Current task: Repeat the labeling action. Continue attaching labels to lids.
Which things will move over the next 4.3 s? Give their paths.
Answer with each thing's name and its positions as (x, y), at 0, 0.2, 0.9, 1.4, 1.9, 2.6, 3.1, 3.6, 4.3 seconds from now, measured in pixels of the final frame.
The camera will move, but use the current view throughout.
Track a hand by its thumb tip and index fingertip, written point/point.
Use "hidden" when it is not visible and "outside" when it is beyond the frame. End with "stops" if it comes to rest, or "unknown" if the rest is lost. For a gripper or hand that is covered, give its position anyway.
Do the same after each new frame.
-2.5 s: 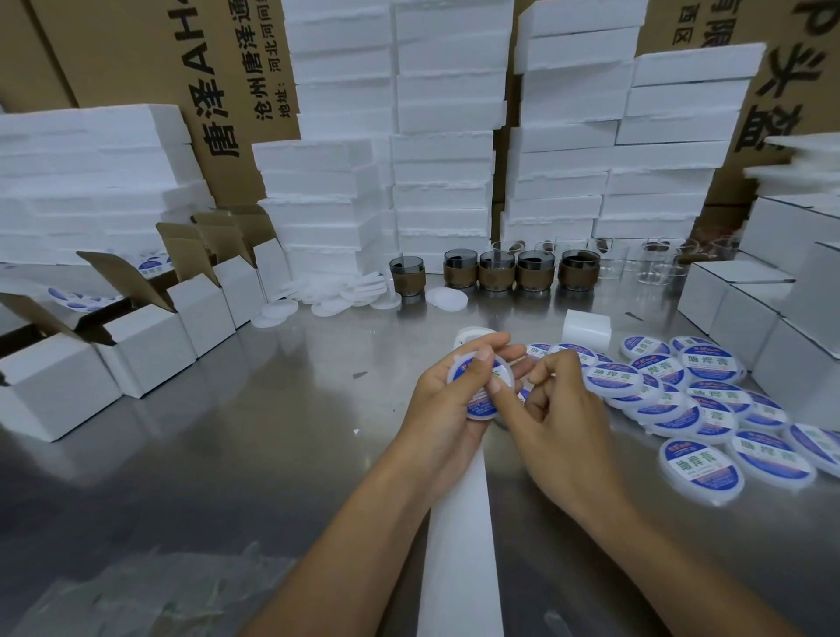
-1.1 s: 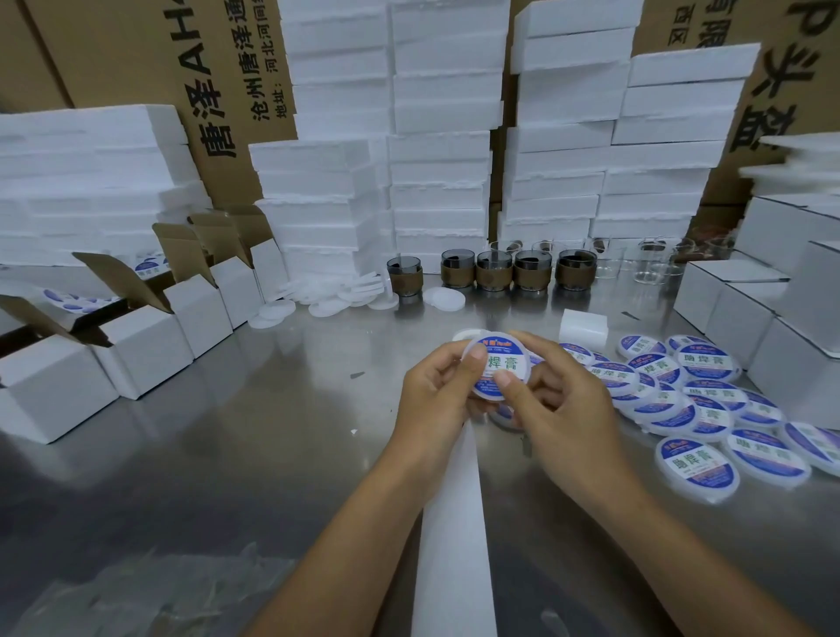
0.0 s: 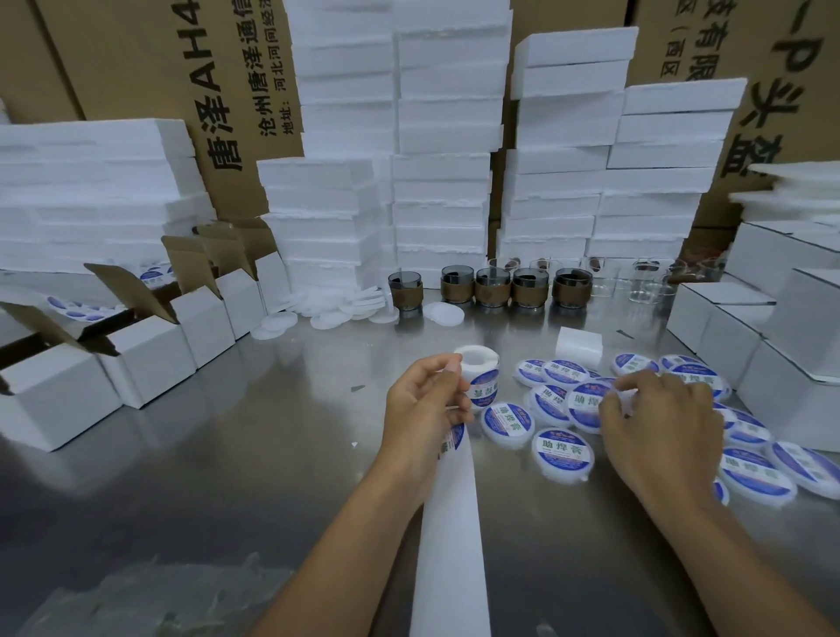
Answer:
round lid with blue label: (627, 405) hidden hidden hidden hidden (597, 429) stops
round white plastic lid: hidden hidden hidden (336, 317) (440, 375) (452, 423) (402, 396) (417, 412) (418, 402)
label roll with white backing strip: (453, 499) (453, 499) (453, 499) (453, 499) (453, 499) (453, 499) (444, 493) (464, 471) (463, 480)
round blue and white sticker: hidden (447, 435) (447, 435) (447, 435) (447, 435) (447, 435) (447, 435) (471, 395) (471, 403)
left hand: (454, 363)/(464, 361) (441, 355)/(447, 351) (332, 322)/(327, 309) (349, 314)/(344, 324) (414, 359)/(428, 367) (466, 382)/(484, 394) (399, 355)/(415, 365) (445, 377)/(453, 386) (458, 410)/(453, 377)
right hand: (613, 394)/(626, 383) (579, 400)/(585, 376) (525, 397)/(514, 417) (522, 396)/(513, 414) (540, 386)/(528, 378) (449, 415)/(461, 413) (466, 436)/(461, 399) (487, 403)/(495, 380) (481, 418)/(484, 389)

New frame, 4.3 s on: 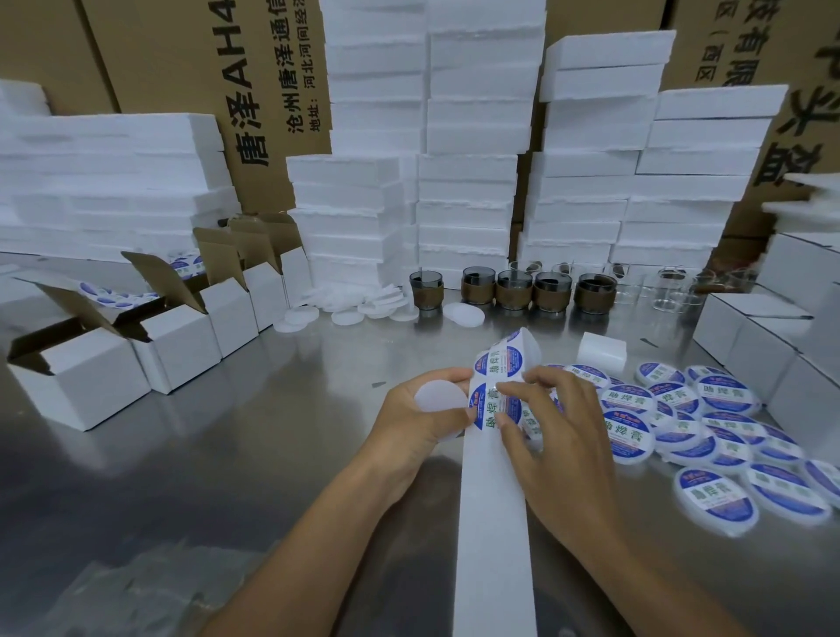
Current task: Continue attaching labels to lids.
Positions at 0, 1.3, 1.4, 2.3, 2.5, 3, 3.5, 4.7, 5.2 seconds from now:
round white plastic lid: (441, 401) (439, 397) (437, 397) (396, 383) (439, 393) (477, 405) (484, 408) (491, 409) (500, 411)
label roll with white backing strip: (493, 479) (487, 487) (493, 488) (475, 506) stops
round blue and white sticker: (493, 405) (491, 425) (492, 426) (502, 386) (495, 386) (478, 404) (484, 408) (491, 409) (500, 411)
left hand: (481, 410)/(478, 378) (487, 397)/(481, 384) (486, 403)/(476, 387) (403, 339)/(417, 360) (408, 338)/(455, 362) (429, 352)/(496, 377) (441, 356)/(506, 379) (504, 379)/(520, 379) (510, 385)/(529, 379)
right hand: (504, 419)/(509, 391) (503, 433)/(516, 414) (503, 440)/(515, 419) (523, 388)/(522, 388) (517, 389)/(515, 386) (487, 398)/(497, 401) (489, 396)/(501, 403) (499, 397)/(511, 405) (510, 391)/(528, 402)

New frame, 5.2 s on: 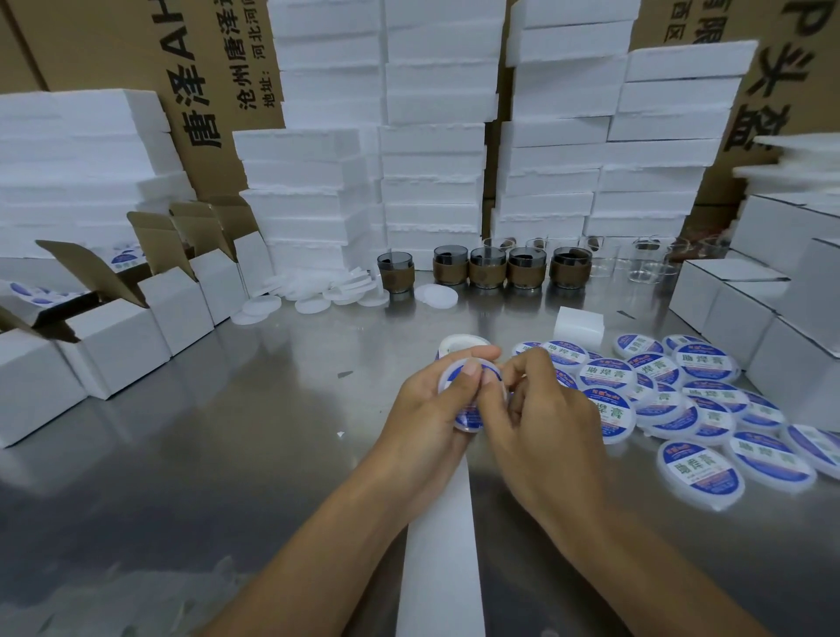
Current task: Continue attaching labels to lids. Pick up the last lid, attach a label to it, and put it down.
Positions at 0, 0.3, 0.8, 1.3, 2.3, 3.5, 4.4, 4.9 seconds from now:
round white plastic lid: (472, 394) (463, 392) (488, 366) (485, 367) (472, 377) (550, 393) stops
round blue and white sticker: (472, 394) (463, 392) (488, 366) (485, 366) (472, 377) hidden hidden hidden
left hand: (480, 366)/(502, 358) (470, 357)/(497, 354) (471, 360)/(483, 353) (494, 382)/(481, 340) (476, 358)/(500, 365) (398, 329)/(406, 318) (448, 299)/(430, 275) (437, 286)/(430, 258)
right hand: (480, 372)/(501, 383) (468, 365)/(469, 388) (494, 361)/(500, 336) (502, 360)/(493, 349) (484, 378)/(479, 347) (559, 379)/(561, 359) (528, 371)/(515, 381) (540, 377)/(532, 372)

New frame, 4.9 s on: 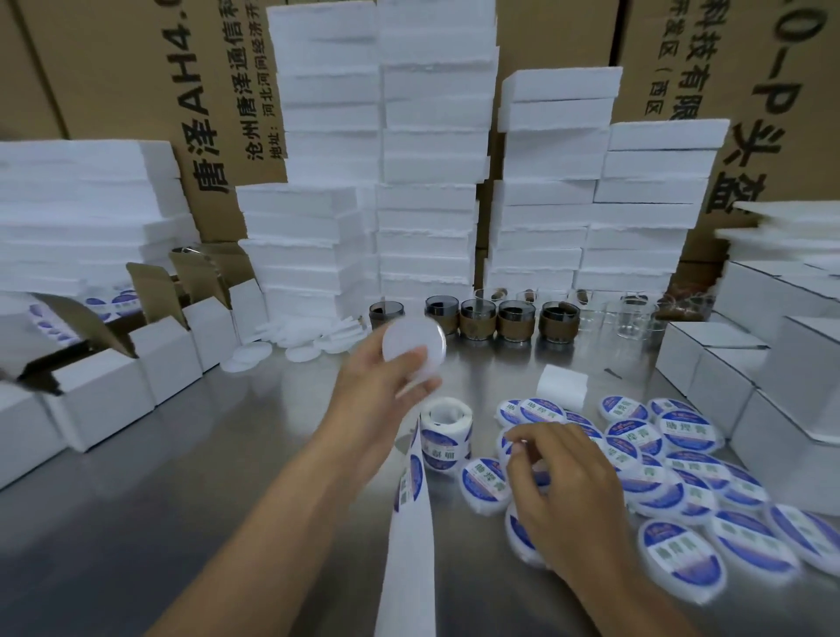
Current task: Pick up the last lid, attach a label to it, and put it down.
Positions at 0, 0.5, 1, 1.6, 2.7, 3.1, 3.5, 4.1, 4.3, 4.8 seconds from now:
round white plastic lid: (413, 347) (437, 447) (373, 421) (400, 458) (403, 440) (405, 440) (393, 435) (364, 433) (400, 425) (439, 448)
label roll with white backing strip: (411, 519) (411, 519) (423, 541) (466, 522) (436, 551) (433, 560) (422, 564) (441, 591) stops
round blue and white sticker: (409, 481) hidden hidden (457, 428) (458, 455) (459, 458) (446, 470) (474, 426) (429, 444) (441, 445)
left hand: (419, 351)/(414, 322) (453, 427)/(451, 409) (380, 391)/(395, 381) (415, 410)/(429, 418) (448, 426)/(445, 425) (453, 428)/(446, 426) (436, 430)/(425, 423) (365, 374)/(379, 392) (341, 377)/(413, 383) (369, 384)/(460, 412)
right hand: (519, 448)/(510, 442) (445, 451)/(454, 424) (403, 487)/(408, 434) (466, 444)/(484, 409) (459, 463)/(472, 427) (460, 461)/(478, 439) (465, 463)/(465, 453) (498, 427)/(494, 428) (450, 439)/(449, 448) (447, 440)/(461, 447)

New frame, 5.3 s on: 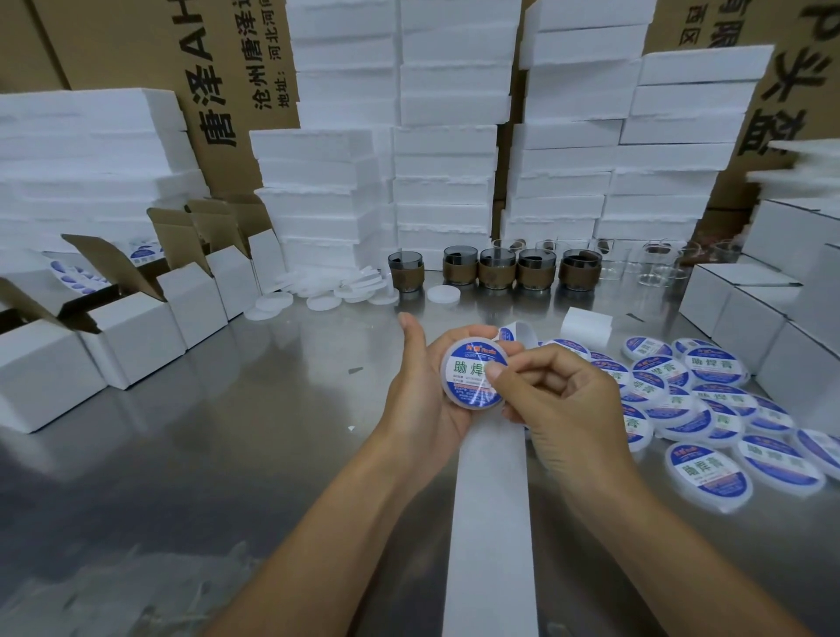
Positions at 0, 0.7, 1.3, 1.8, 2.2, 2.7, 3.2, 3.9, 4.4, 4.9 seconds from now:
round white plastic lid: (474, 373) (481, 377) (473, 379) (492, 380) (511, 364) (497, 349) (504, 345) (596, 380) hidden hidden
round blue and white sticker: (474, 373) (481, 377) (473, 379) (492, 380) (511, 364) (497, 349) (504, 345) hidden hidden hidden
left hand: (408, 315)/(496, 340) (493, 353)/(512, 342) (480, 344)/(503, 340) (498, 341)/(520, 345) (510, 362)/(509, 353) (512, 373)/(498, 341) (497, 351)/(497, 335) (416, 333)/(424, 327) (394, 264)/(373, 266) (375, 259)/(368, 273)
right hand: (483, 365)/(501, 369) (490, 363)/(504, 369) (483, 368)/(519, 360) (500, 351)/(492, 351) (528, 336)/(517, 345) (521, 348)/(512, 355) (513, 350)/(529, 331) (595, 375)/(625, 351) (564, 355)/(557, 366) (565, 357)/(561, 371)

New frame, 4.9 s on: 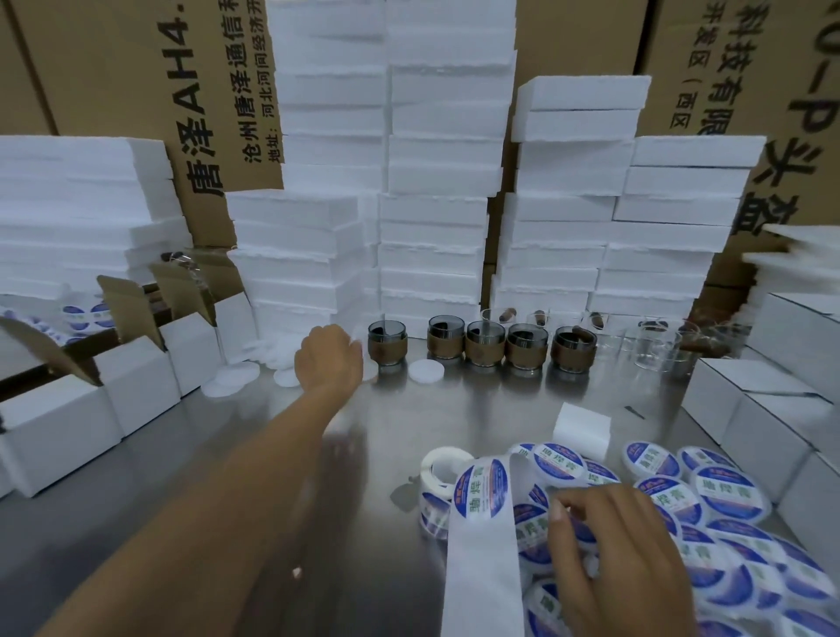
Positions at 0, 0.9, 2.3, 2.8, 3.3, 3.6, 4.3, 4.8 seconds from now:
round white plastic lid: (339, 344) (531, 512) (429, 536) (431, 516) (433, 530) (422, 530) (405, 515) (446, 531)
label roll with white backing strip: (482, 552) (482, 552) (493, 594) (469, 617) outside outside outside outside
round blue and white sticker: (480, 489) hidden (499, 508) (493, 521) (496, 531) (477, 542) (506, 496) (467, 538)
left hand: (351, 335)/(343, 348) (497, 533)/(495, 498) (454, 480)/(473, 488) (475, 507)/(481, 489) (469, 491)/(487, 494) (456, 488)/(482, 505) (427, 456)/(446, 488) (380, 447)/(481, 473)
right hand: (559, 499)/(554, 508) (562, 476)/(536, 501) (514, 532)/(540, 469) (510, 525)/(518, 483) (504, 531)/(516, 500) (498, 531)/(506, 516) (525, 522)/(529, 528) (503, 558)/(480, 543)

